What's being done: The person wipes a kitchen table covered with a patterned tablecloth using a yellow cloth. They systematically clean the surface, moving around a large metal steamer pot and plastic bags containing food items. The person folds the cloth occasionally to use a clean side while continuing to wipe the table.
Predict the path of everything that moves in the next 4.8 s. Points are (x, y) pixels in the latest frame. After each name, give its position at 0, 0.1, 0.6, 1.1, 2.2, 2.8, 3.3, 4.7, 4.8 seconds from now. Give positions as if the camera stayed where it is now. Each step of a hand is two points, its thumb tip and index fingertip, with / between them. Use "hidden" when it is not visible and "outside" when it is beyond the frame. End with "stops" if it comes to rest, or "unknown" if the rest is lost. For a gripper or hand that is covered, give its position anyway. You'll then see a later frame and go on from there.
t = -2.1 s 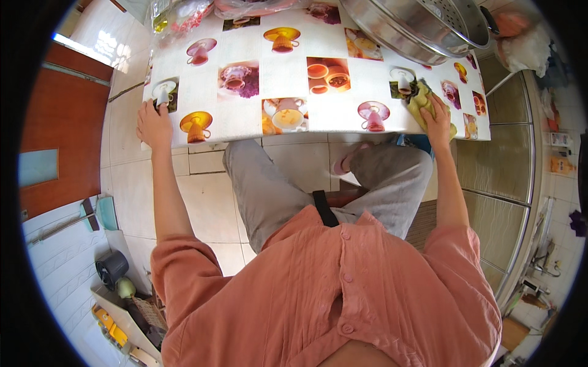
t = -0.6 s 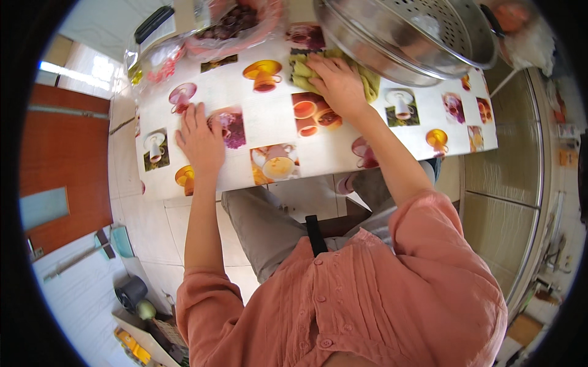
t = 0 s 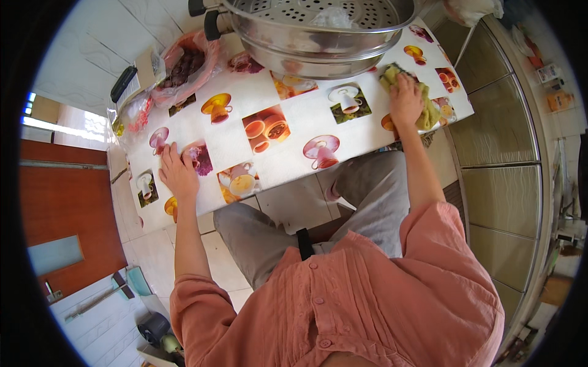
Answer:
yellow cleaning cloth: (410, 95) (397, 99) (367, 119) (416, 100) (406, 65) (429, 54) (425, 90) (422, 47) (422, 46)
left hand: (186, 153)/(174, 144) (184, 154)/(173, 145) (188, 151)/(176, 146) (252, 71)/(271, 73) (306, 106)/(300, 98) (305, 107)/(298, 100) (306, 105)/(301, 97) (301, 110)/(293, 102) (301, 110)/(293, 103)
right hand: (392, 87)/(399, 74) (380, 97)/(384, 82) (355, 132)/(350, 113) (400, 101)/(403, 86) (393, 54)/(397, 46) (422, 51)/(424, 43) (414, 89)/(418, 79) (416, 39)/(421, 36) (419, 40)/(423, 37)

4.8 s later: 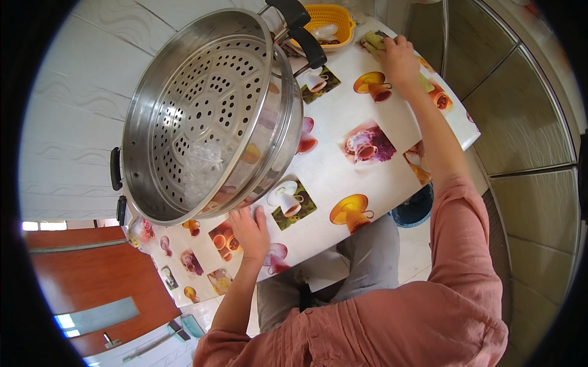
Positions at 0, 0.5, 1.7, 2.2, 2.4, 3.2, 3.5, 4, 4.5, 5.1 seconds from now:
yellow cleaning cloth: (391, 57) (451, 95) (398, 158) (369, 189) (367, 180) (197, 244) (210, 225) (210, 218) (192, 248) (180, 286)
left hand: (259, 208)/(251, 201) (261, 205)/(253, 197) (265, 199)/(256, 191) (253, 243)/(248, 231) (244, 271)/(238, 262) (198, 244)/(189, 235) (210, 220)/(205, 215) (213, 225)/(208, 210) (200, 251)/(192, 242) (181, 286)/(173, 282)
right hand: (384, 51)/(389, 44) (452, 102)/(458, 93) (390, 166)/(397, 158) (365, 180)/(372, 166) (357, 170)/(370, 153) (290, 215)/(288, 197) (287, 216)/(287, 196) (293, 215)/(289, 195) stops

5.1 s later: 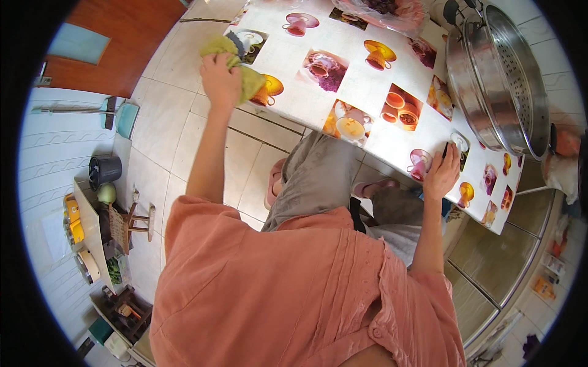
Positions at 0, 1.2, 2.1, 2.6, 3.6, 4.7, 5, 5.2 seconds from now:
yellow cleaning cloth: (231, 66) (366, 122) (223, 60) (244, 28) (362, 55) (388, 106) (415, 130) (474, 176)
left hand: (233, 68)/(230, 54) (352, 142)/(363, 128) (222, 55)/(215, 43) (244, 14)/(235, 10) (371, 70)/(374, 58) (351, 73)/(349, 54) stops
right hand: (439, 153)/(451, 143) (440, 153)/(451, 144) (440, 154)/(451, 145) (441, 158)/(451, 147) (435, 153)/(448, 144) (368, 111)/(389, 89) (413, 144)/(420, 126) (470, 179)/(481, 172)

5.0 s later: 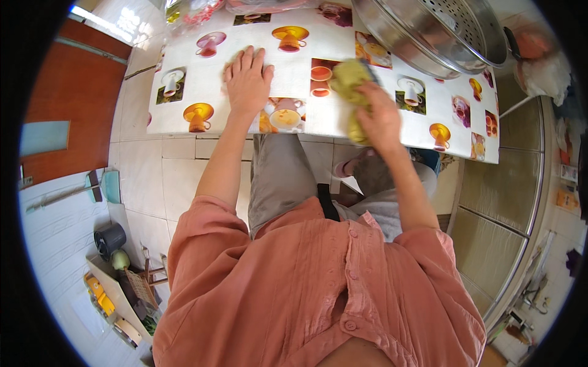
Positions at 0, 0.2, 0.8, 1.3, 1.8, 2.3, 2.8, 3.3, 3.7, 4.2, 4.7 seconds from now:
yellow cleaning cloth: (356, 94) (444, 115) (331, 65) (354, 55) (331, 31) (400, 95) (366, 107) (434, 134) (434, 120) (441, 107) (441, 98)
left hand: (270, 68)/(261, 51) (271, 68)/(263, 49) (269, 67)/(262, 49) (272, 70)/(264, 51) (273, 71)/(265, 51) (268, 68)/(260, 50) (266, 68)/(259, 50) (263, 67)/(256, 49) (262, 67)/(256, 50) (258, 68)/(253, 50) (255, 70)/(251, 53)
right hand: (361, 108)/(359, 87) (442, 119)/(450, 108) (317, 77)/(316, 59) (356, 63)/(361, 46) (326, 36)/(328, 22) (401, 107)/(405, 90) (364, 125)/(363, 110) (441, 154)/(440, 139) (427, 130)/(434, 116) (443, 120)/(445, 106) (434, 105)/(440, 94)

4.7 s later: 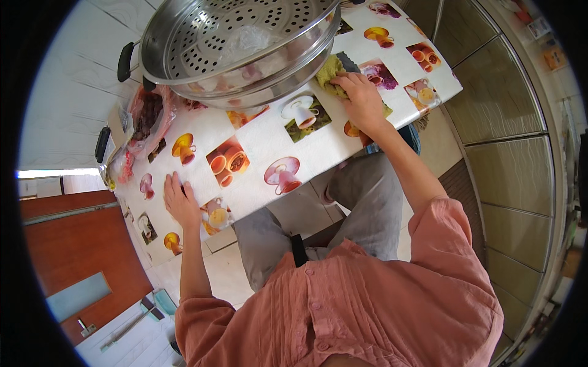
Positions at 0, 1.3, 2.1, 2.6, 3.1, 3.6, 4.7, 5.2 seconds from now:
yellow cleaning cloth: (344, 83) (445, 85) (347, 52) (391, 20) (389, 69) (298, 136) (279, 145) (311, 132)
right hand: (343, 95)/(338, 80) (446, 91)/(451, 79) (362, 64)/(350, 52) (401, 25)/(400, 13) (391, 80)/(389, 66) (305, 157)/(297, 143) (284, 158)/(280, 136) (311, 138)/(309, 116)

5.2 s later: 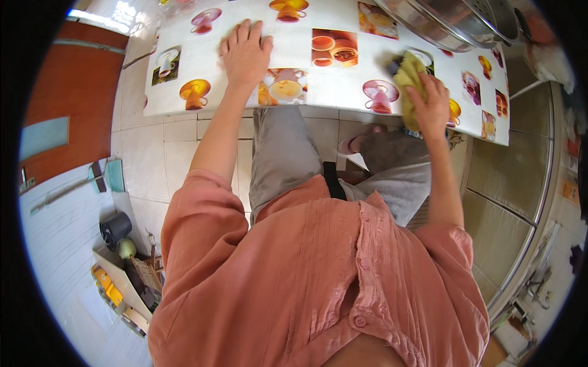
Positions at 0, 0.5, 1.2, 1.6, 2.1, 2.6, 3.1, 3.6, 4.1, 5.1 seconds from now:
yellow cleaning cloth: (413, 84) (453, 97) (359, 73) (470, 102) (417, 70) (356, 64) (301, 63) (373, 37) (286, 65) (183, 78)
left hand: (268, 39)/(259, 23) (267, 40)/(258, 22) (268, 39)/(259, 23) (269, 38)/(260, 21) (272, 38)/(263, 22) (273, 37)/(260, 22) (185, 42)/(218, 19) (180, 52)/(213, 25) (187, 42)/(213, 36) (162, 70)/(156, 66)
right hand: (410, 89)/(421, 73) (447, 97)/(460, 91) (367, 87)/(369, 65) (468, 101)/(480, 95) (412, 82)/(424, 65) (363, 74)/(366, 52) (310, 76)/(308, 53) (368, 36)/(377, 21) (299, 71)/(289, 49) (196, 88)/(186, 73)

